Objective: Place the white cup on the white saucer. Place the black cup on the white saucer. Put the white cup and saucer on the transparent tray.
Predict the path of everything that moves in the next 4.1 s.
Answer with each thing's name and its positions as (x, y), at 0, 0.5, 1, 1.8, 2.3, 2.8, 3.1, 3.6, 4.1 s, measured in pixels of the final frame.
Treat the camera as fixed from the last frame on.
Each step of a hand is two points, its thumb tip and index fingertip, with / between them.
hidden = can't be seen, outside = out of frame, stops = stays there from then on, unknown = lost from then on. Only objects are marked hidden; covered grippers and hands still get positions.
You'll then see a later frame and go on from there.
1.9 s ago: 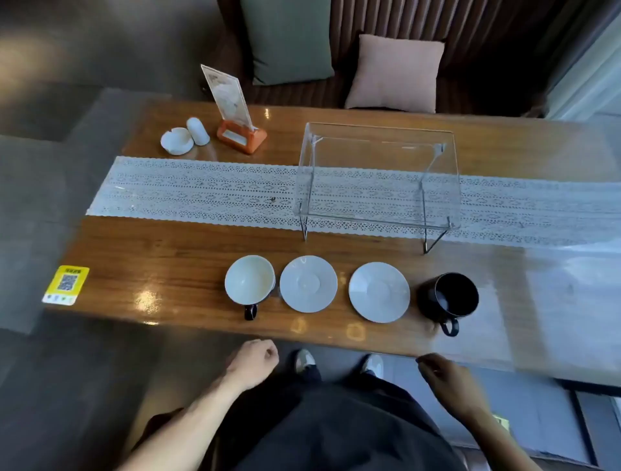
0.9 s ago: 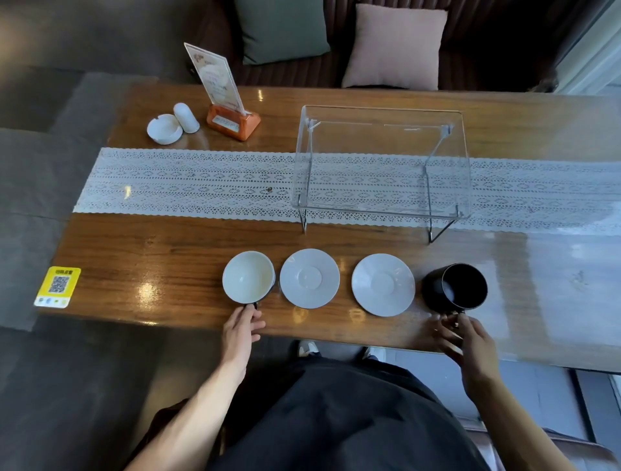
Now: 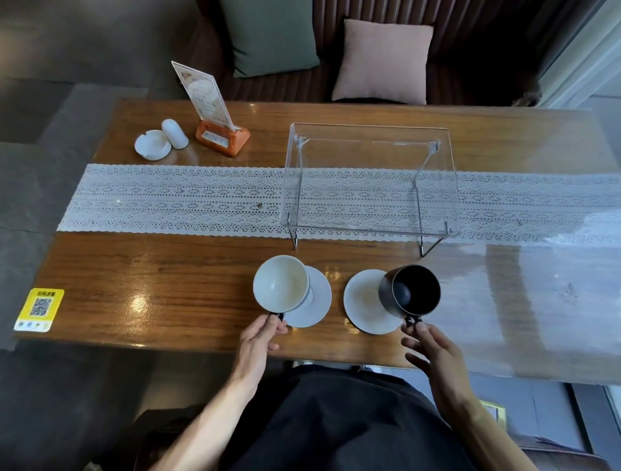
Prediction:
white-lined cup with black handle: (281, 285) (296, 287) (298, 290) (299, 293) (296, 292) (301, 294) (301, 294) (302, 295) (297, 293)
black mug: (411, 291) (380, 293) stops
white saucer: (309, 299) (309, 299) (309, 299) (309, 299) (309, 299) (309, 299) (298, 300) stops
left hand: (273, 317)/(287, 322) (286, 319)/(296, 329) (287, 321)/(297, 330) (293, 322)/(302, 333) (293, 323)/(294, 324) (266, 310)/(266, 292) (273, 305)/(278, 271) (272, 309)/(281, 272) (270, 312)/(274, 272)
right hand: (419, 324)/(403, 334) (387, 325)/(375, 335) (389, 324)/(376, 335) (389, 326)/(375, 330) (388, 331)/(395, 332) (330, 339)/(334, 315) (322, 317)/(332, 291) (321, 316)/(331, 290) (322, 317)/(330, 286)

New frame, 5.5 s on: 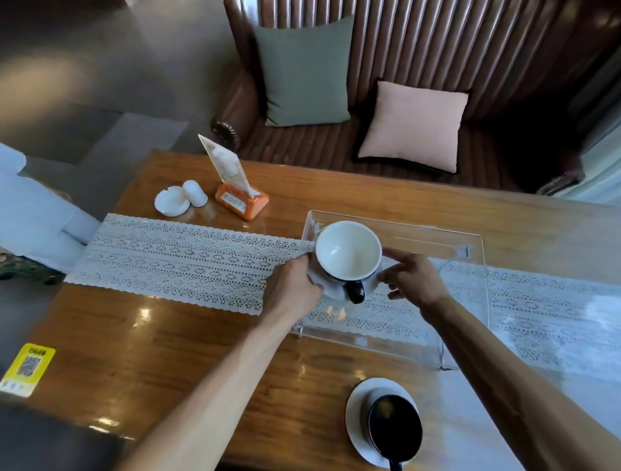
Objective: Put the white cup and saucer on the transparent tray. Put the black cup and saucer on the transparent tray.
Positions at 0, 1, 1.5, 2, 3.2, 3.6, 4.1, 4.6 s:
black mug: (392, 425) (392, 425) (392, 425) (392, 425) (390, 418) (390, 420) (409, 437) (447, 404)
white saucer: (380, 421) (380, 421) (380, 421) (380, 421) (383, 422) (383, 423) (402, 436) (431, 403)
left hand: (323, 285)/(318, 259) (316, 278)/(311, 278) (314, 283)/(309, 271) (325, 402)/(335, 378) (357, 444)/(355, 388) (357, 445)/(354, 389) (370, 457)/(372, 394) (391, 424)/(396, 355)
right hand: (388, 280)/(374, 249) (373, 260)/(364, 236) (387, 269)/(383, 252) (433, 443)/(424, 420) (417, 453)/(410, 406) (416, 454)/(410, 409) outside/(440, 423) (476, 446)/(479, 393)

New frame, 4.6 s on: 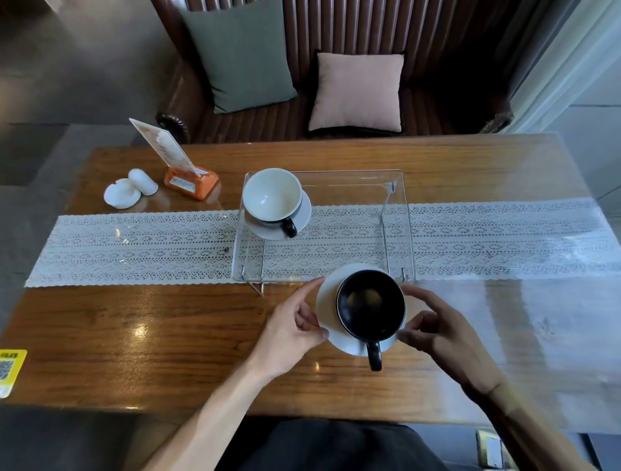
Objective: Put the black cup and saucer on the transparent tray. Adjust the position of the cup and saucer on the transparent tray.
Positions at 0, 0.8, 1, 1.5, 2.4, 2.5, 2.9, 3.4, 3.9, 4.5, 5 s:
black mug: (370, 306) (356, 241) (359, 233) (361, 211) (362, 191) stops
white saucer: (359, 310) (352, 257) (353, 251) (355, 229) (356, 210) stops
left hand: (328, 333)/(326, 276) (329, 273)/(317, 230) (330, 266)/(317, 226) (340, 246)/(320, 211) (345, 229)/(319, 200) (346, 234)/(323, 199) (304, 275)/(305, 254) (272, 267)/(265, 237) (272, 266)/(267, 237) (264, 260)/(261, 233) (262, 258)/(260, 234)
right hand: (399, 336)/(395, 292) (394, 265)/(382, 232) (400, 257)/(383, 227) (400, 222)/(385, 206) (399, 197)/(389, 184) (408, 204)/(401, 186) (367, 268)/(360, 253) (293, 278)/(305, 234) (286, 273)/(298, 227) (286, 269)/(300, 229) (285, 268)/(294, 233)

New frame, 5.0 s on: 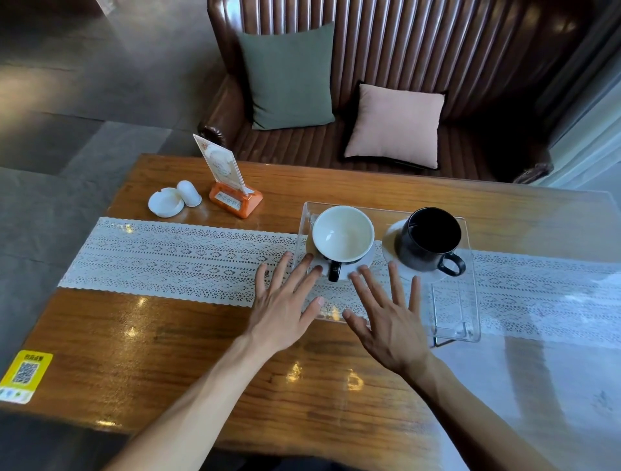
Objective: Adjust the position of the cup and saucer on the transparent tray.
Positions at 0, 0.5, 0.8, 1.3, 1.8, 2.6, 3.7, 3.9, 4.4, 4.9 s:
left hand: (320, 295)/(317, 266) (316, 295)/(314, 270) (313, 292)/(312, 265) (318, 296)/(311, 265) (319, 298)/(313, 266) (321, 300)/(313, 269) (425, 309)/(420, 278) (425, 309)/(420, 279) (409, 299)/(402, 276) (405, 303)/(403, 275)
right hand: (345, 309)/(354, 271) (346, 303)/(354, 266) (342, 298)/(350, 263) (339, 303)/(348, 267) (340, 305)/(349, 270) (340, 306)/(346, 270) (456, 293)/(456, 259) (457, 295)/(455, 260) (446, 308)/(445, 277) (448, 311)/(445, 282)

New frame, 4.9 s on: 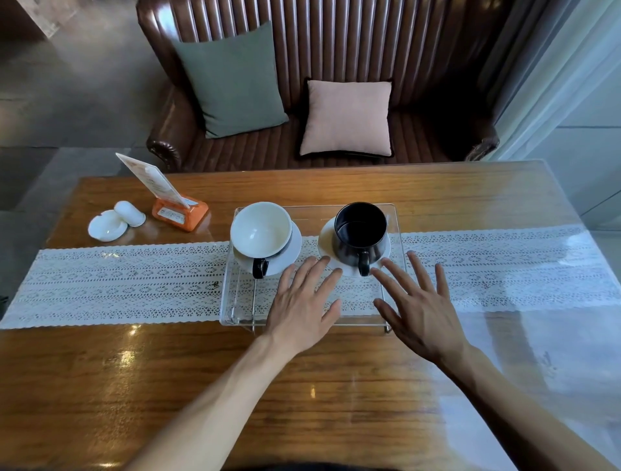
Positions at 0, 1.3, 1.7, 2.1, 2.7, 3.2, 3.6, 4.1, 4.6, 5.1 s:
left hand: (337, 297)/(336, 269) (374, 269)/(377, 272) (374, 269)/(383, 272) (364, 270)/(370, 269) (374, 267)/(369, 283) (368, 276)/(366, 273) (370, 275)/(370, 274) (369, 276)/(367, 273) (367, 277)/(365, 275) (344, 302)/(338, 273)
right hand: (377, 299)/(377, 270) (390, 306)/(408, 271) (391, 306)/(408, 271) (392, 306)/(408, 271) (391, 306)/(408, 270) (382, 307)/(385, 273) stops

